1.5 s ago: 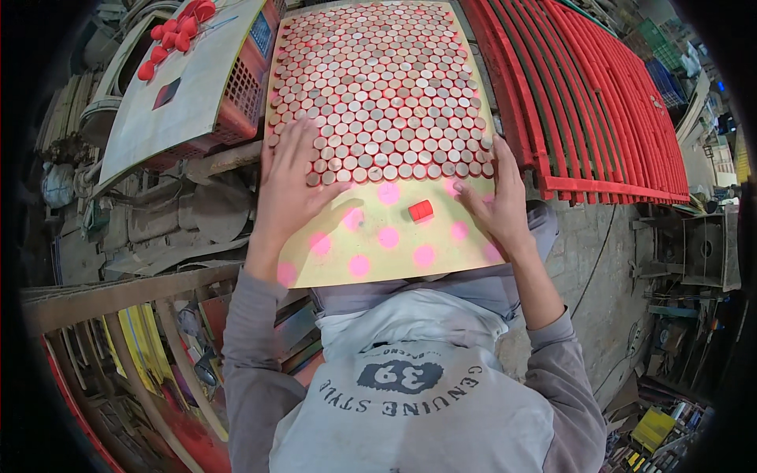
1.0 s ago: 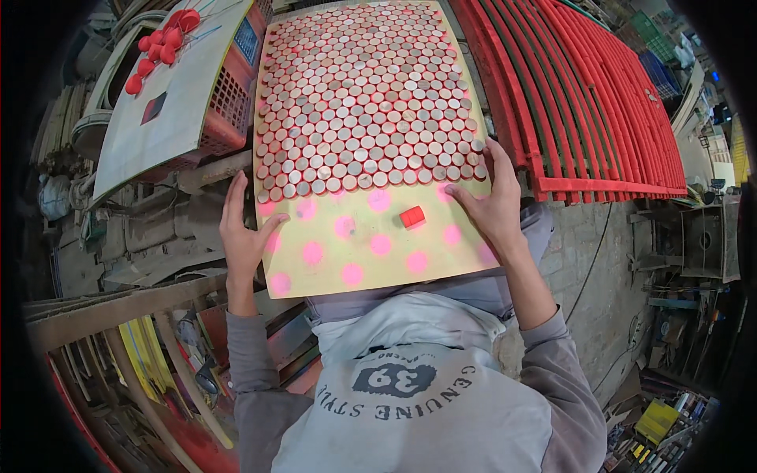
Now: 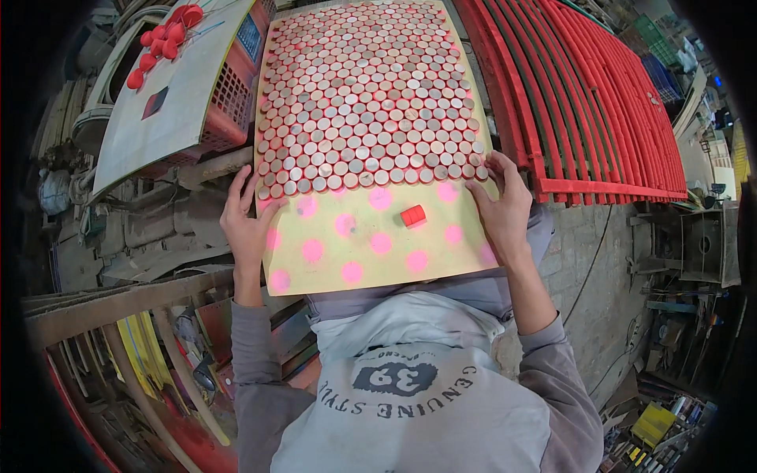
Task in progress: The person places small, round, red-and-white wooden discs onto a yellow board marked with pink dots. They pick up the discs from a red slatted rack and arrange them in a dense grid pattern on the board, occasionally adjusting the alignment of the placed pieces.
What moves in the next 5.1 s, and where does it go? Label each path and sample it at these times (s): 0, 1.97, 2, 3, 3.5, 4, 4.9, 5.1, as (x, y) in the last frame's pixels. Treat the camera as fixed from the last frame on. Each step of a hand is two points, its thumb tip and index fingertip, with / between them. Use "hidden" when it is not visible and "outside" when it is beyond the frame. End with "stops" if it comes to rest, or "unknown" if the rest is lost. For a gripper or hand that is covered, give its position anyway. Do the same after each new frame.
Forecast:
left hand: (279, 201)/(248, 168) (415, 182)/(386, 125) (416, 183)/(386, 125) (408, 183)/(384, 124) (412, 187)/(384, 124) (411, 182)/(384, 121) (412, 197)/(415, 151) (410, 191)/(435, 174)
right hand: (466, 185)/(491, 154) (425, 183)/(437, 122) (425, 184)/(436, 123) (433, 189)/(453, 120) (433, 186)/(451, 120) (429, 188)/(449, 122) (470, 181)/(476, 157) (478, 187)/(483, 176)

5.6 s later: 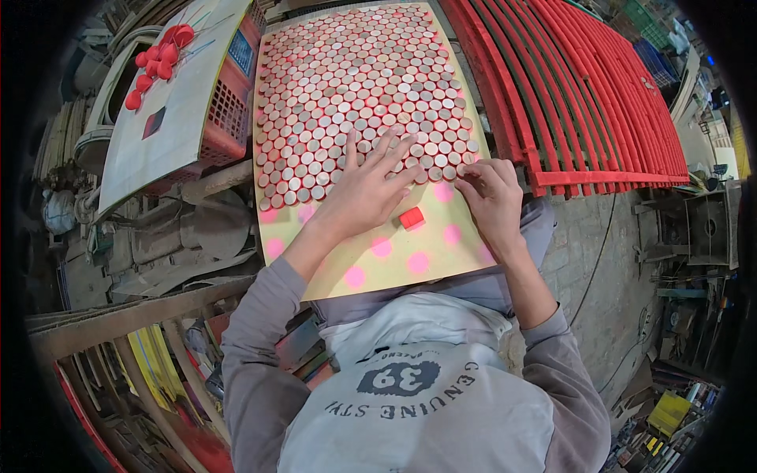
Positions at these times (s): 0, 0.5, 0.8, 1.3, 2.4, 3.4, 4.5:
short stack of red discs: (410, 218) (410, 218) (410, 218) (410, 218) (385, 284) (342, 280) (305, 228)
red-and-white wooden disc: hidden (475, 171) (478, 170) (455, 169) (455, 169) hidden hidden
left hand: (403, 190)/(417, 170) (368, 205)/(381, 180) (309, 234)/(307, 205) (268, 237)/(246, 218) (382, 300)/(373, 277) (338, 295)/(325, 278) (307, 240)/(286, 233)
right hand: (458, 185)/(466, 170) (456, 178)/(469, 152) (460, 171)/(473, 145) (452, 205)/(450, 182) (392, 292)/(383, 274) (341, 293)/(329, 268) (317, 235)/(308, 219)

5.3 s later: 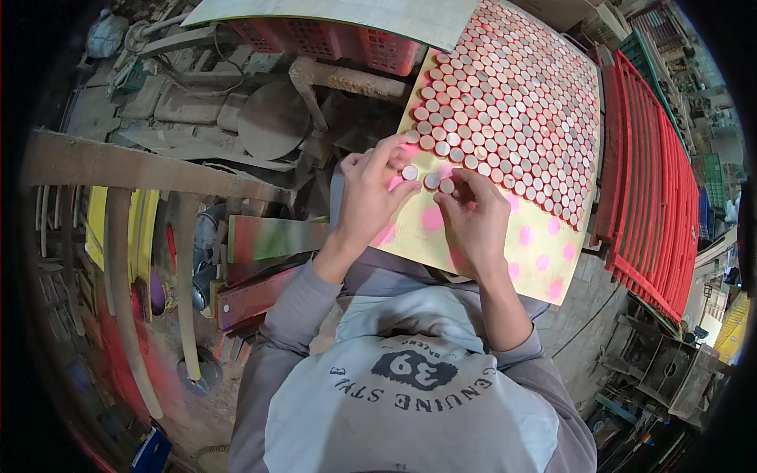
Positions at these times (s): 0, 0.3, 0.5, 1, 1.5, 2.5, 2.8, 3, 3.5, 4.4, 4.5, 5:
short stack of red discs: (432, 181) (430, 181) (425, 171) (428, 163) stops
left hand: (419, 189)/(404, 143) (411, 187)/(391, 141) (416, 176)/(396, 133) (416, 170)/(393, 127) (425, 174)/(402, 123) (422, 172)/(394, 116) (419, 169)/(393, 114) (425, 175)/(394, 114) (427, 179)/(392, 115) (410, 181)/(381, 113) (399, 182)/(370, 119) (351, 207)/(328, 190)
right hand: (439, 199)/(455, 175) (434, 198)/(452, 181) (429, 187)/(443, 176) (431, 181)/(451, 176) (435, 179)/(464, 188) (436, 180)/(462, 188) (463, 194)/(486, 203) (486, 207)/(507, 217) (554, 233)/(558, 249) (643, 274)/(643, 271) (657, 243)/(664, 244) (659, 170)/(663, 181)

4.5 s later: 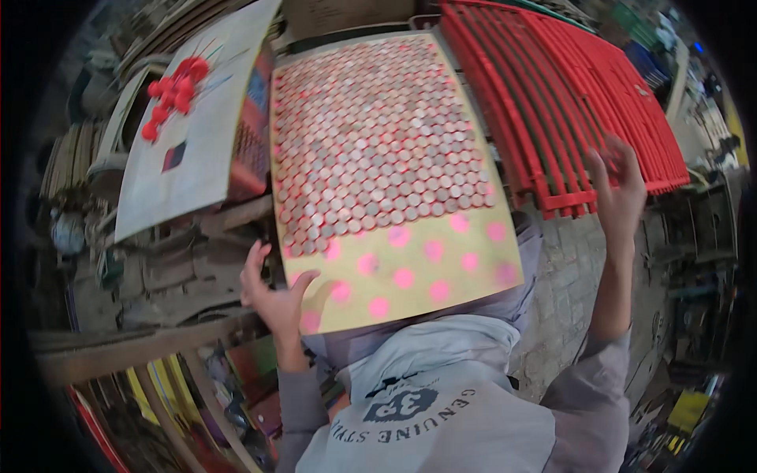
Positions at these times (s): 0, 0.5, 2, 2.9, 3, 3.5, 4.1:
long stack of red discs: hidden hidden (383, 296) (360, 304) (361, 304) (363, 310) (341, 311)
left hand: (312, 271)/(257, 243) (285, 309)/(261, 307) (398, 293)/(374, 267) (379, 308)/(361, 280) (381, 309)/(364, 281) (378, 314)/(369, 287) (360, 308)/(349, 286)
right hand: (591, 150)/(603, 141) (566, 68)/(579, 74) (399, 279)/(383, 272) (386, 288)/(375, 272) (386, 289)/(375, 273) (391, 300)/(372, 279) (380, 269)/(369, 254)

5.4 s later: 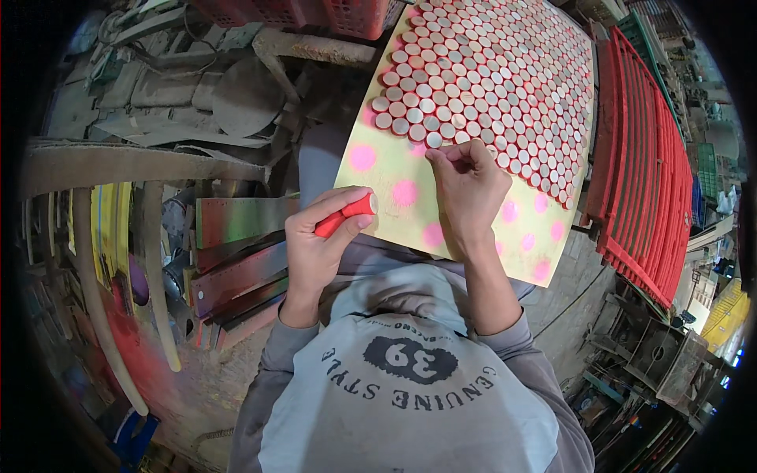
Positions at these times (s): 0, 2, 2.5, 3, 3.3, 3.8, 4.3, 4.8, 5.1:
long stack of red discs: (347, 214) (381, 236) (383, 233) (403, 240) (386, 244) (382, 232) (375, 229) (401, 236) (379, 234)
red-and-white wooden disc: hidden hidden hidden hidden (427, 233) (462, 167) (461, 154) stops
red-and-white wooden disc: hidden hidden hidden hidden hidden hidden hidden (431, 239) (478, 178)
left hand: (368, 220)/(364, 191) (406, 240)/(407, 219) (408, 238)/(404, 213) (425, 249)/(419, 238) (401, 237)/(405, 234) (392, 232)/(397, 217) (388, 232)/(392, 214) (421, 242)/(424, 214) (403, 230)/(408, 205)
right hand: (431, 154)/(448, 160) (447, 167)/(453, 167) (441, 188)/(448, 176) (434, 254)/(430, 231) (428, 248)/(425, 227) (455, 183)/(474, 172) (457, 172)/(470, 172) (429, 254)/(430, 226) (465, 188)/(487, 172)

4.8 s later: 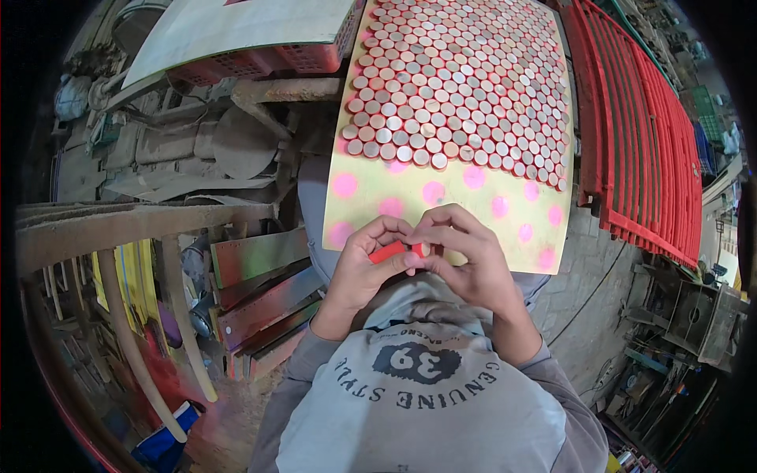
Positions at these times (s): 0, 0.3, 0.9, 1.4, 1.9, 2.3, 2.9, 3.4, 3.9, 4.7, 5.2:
long stack of red discs: (393, 251) (373, 252) (363, 242) (370, 250) (397, 271) (414, 250) (394, 250) (391, 250) (393, 257) (414, 277) (423, 245)
red-and-white wooden disc: (419, 250) (462, 181) (458, 166) stops
red-and-white wooden disc: hidden hidden hidden hidden hidden hidden (482, 188) (473, 176) (468, 169) stops
left hand: (413, 253)/(414, 226) (394, 245)/(397, 220) (375, 247)/(378, 220) (375, 263)/(371, 202) (415, 275)/(419, 195) (416, 255)/(431, 242) (410, 256)/(416, 233) (407, 258)/(411, 230) (408, 267)/(416, 243) (425, 293)/(442, 278) (423, 255)/(438, 221)
right hand: (422, 263)/(416, 237) (453, 193)/(471, 173) (455, 178)/(472, 169) (457, 178)/(471, 173) (427, 279)/(419, 260) (435, 262)/(433, 241) (476, 201)/(485, 182) (476, 187)/(489, 171) (471, 191)/(483, 174) (478, 191)/(494, 181) (482, 185)/(495, 181)

